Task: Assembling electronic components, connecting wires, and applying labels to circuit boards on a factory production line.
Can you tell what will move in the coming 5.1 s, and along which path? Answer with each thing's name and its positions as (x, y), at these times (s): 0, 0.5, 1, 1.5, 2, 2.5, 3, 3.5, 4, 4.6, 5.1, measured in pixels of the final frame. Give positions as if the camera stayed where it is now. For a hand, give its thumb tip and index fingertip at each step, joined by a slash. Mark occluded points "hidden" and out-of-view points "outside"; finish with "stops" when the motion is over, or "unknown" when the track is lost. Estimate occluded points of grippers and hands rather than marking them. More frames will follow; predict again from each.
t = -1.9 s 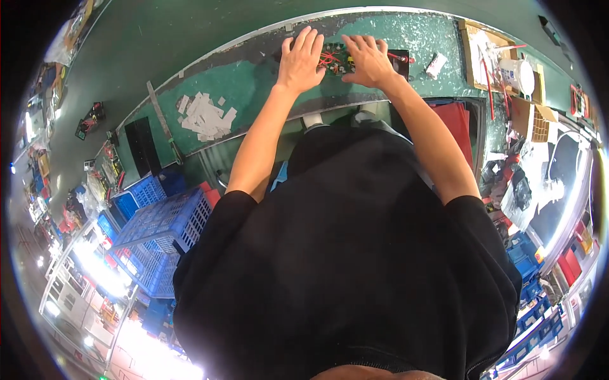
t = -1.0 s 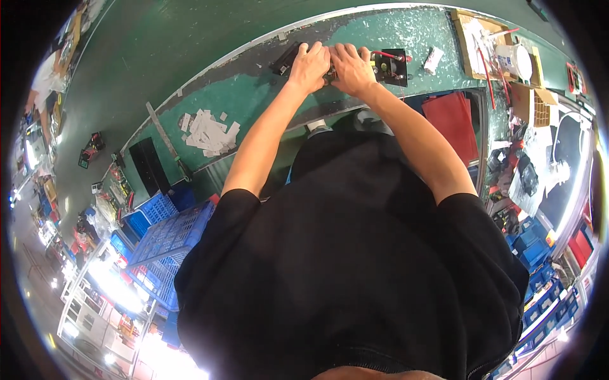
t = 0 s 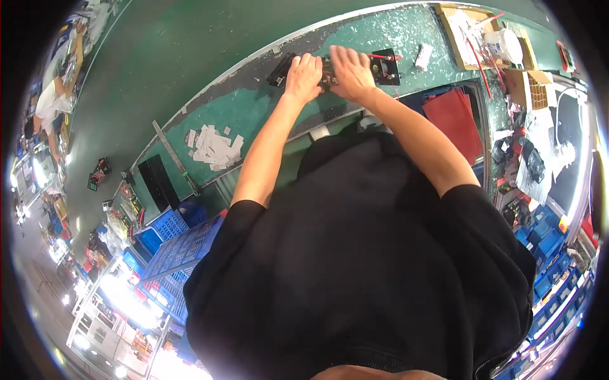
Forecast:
green circuit board with red wires and black end panels: hidden hidden outside outside outside outside outside (399, 3) stops
left hand: (322, 86)/(322, 60) (325, 86)/(331, 58) (325, 88)/(323, 77) (377, 100)/(370, 88) (342, 103)/(343, 100) (337, 115)/(335, 117) (344, 88)/(341, 84) (351, 99)/(354, 97) (332, 90)/(324, 89) (332, 89)/(324, 87) (332, 108)/(328, 103)
right hand: (338, 84)/(336, 50) (348, 88)/(347, 55) (399, 94)/(405, 94) (384, 79)/(378, 79) outside outside (427, 27)/(428, 31) (359, 99)/(360, 94) (353, 77)/(350, 73) (353, 73)/(349, 61) (434, 71)/(436, 72)

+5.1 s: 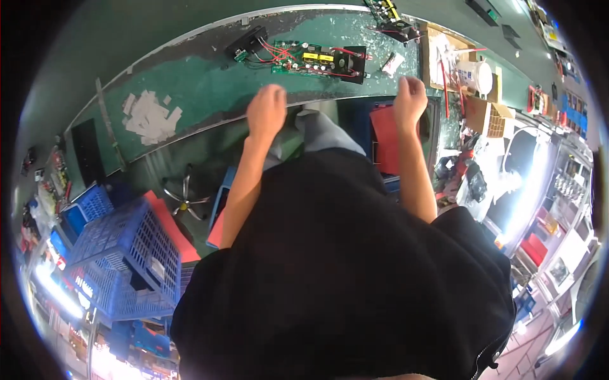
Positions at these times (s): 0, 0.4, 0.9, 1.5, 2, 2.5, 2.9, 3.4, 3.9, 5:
green circuit board with red wires and black end panels: (309, 59) (309, 59) (308, 53) (297, 47) (312, 47) (311, 52) stops
white and pink glue tube: (392, 64) (392, 64) (392, 64) (392, 64) (406, 66) (371, 46) (348, 29) (327, 29) (312, 20) (288, 22)
left hand: (285, 91)/(281, 85) (312, 72)/(307, 62) (342, 71)/(366, 67) (347, 52)/(357, 39) (304, 77)/(308, 64) (310, 69)/(306, 65) (348, 18)/(340, 11) (320, 12)/(321, 8) (309, 7)/(306, 2) (296, 7)/outside
right hand: (401, 78)/(402, 79) (380, 60)/(387, 74) (436, 97)/(431, 96) (422, 87)/(417, 87) (392, 64)/(391, 68) (365, 52)/(358, 45) (337, 36)/(339, 36) (340, 15)/(348, 11) (326, 20)/(325, 12) (308, 16)/(320, 15)

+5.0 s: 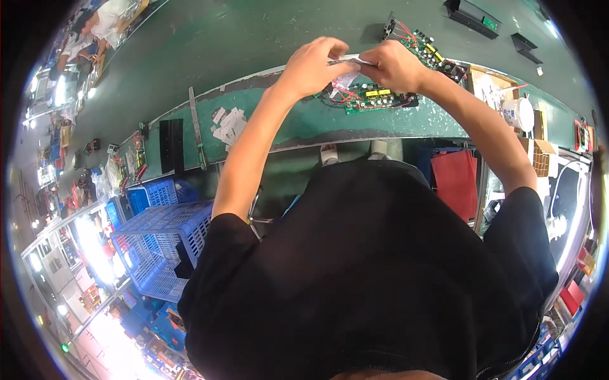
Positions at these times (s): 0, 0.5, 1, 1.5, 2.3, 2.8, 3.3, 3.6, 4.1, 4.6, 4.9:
white and pink glue tube: (345, 74) (344, 76) (347, 73) (345, 72) (371, 70) (416, 111) (413, 120) (417, 122) (452, 126) (440, 116) (432, 107)
left hand: (353, 61)/(347, 51) (345, 63)/(347, 58) (346, 58)/(345, 55) (349, 56)/(347, 52) (367, 65)/(369, 58) (317, 101)/(314, 99) (327, 93)/(314, 79) (315, 115)/(301, 103) (310, 112)/(295, 99) (321, 88)/(317, 77) (319, 91)/(315, 79)
right hand: (362, 68)/(371, 67) (355, 70)/(360, 71) (357, 63)/(362, 62) (350, 69)/(360, 75) (371, 70)/(369, 74) (422, 113)/(417, 107) (422, 118)/(419, 117) (430, 124)/(425, 123) (456, 132)/(454, 129) (442, 122)/(440, 121) (432, 114)/(431, 117)

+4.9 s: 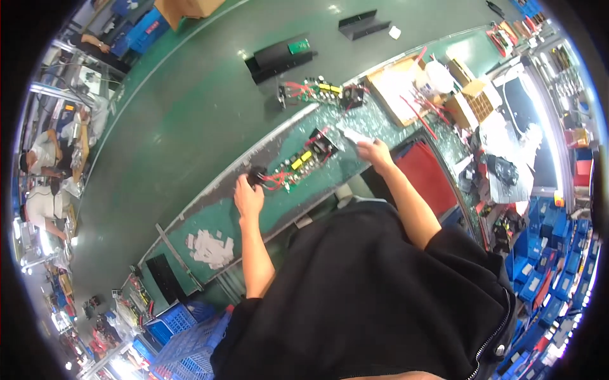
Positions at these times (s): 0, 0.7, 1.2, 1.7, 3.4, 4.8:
green circuit board with red wires and black end panels: (297, 165) (297, 167) (297, 167) (297, 167) (297, 161) (306, 157)
black metal casing with small green board: (280, 59) (280, 59) (240, 83) (202, 206) stops
plain black metal casing: (364, 25) (364, 25) (332, 13) (201, 156) (216, 175) (216, 175)
small black object: hidden hidden hidden hidden (460, 166) (295, 181)
left hand: (258, 183)/(249, 174) (267, 88)/(273, 71) (248, 102)/(245, 99) (218, 202)/(214, 203) (261, 177)/(252, 165) (277, 175)/(275, 158)
right hand: (362, 142)/(364, 144) (372, 46)/(371, 59) (355, 30)/(363, 37) (222, 142)/(231, 139) (461, 167)/(465, 165) (297, 179)/(303, 177)

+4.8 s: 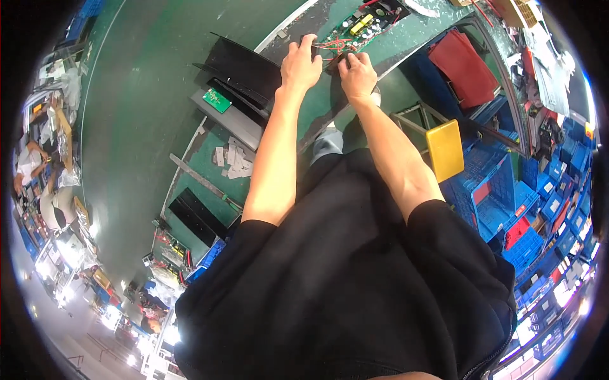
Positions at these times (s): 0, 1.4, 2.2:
small black object: (341, 63) (364, 65) (347, 66)
right hand: (344, 60)/(349, 57) (365, 66)/(368, 56) (350, 72)/(346, 64)

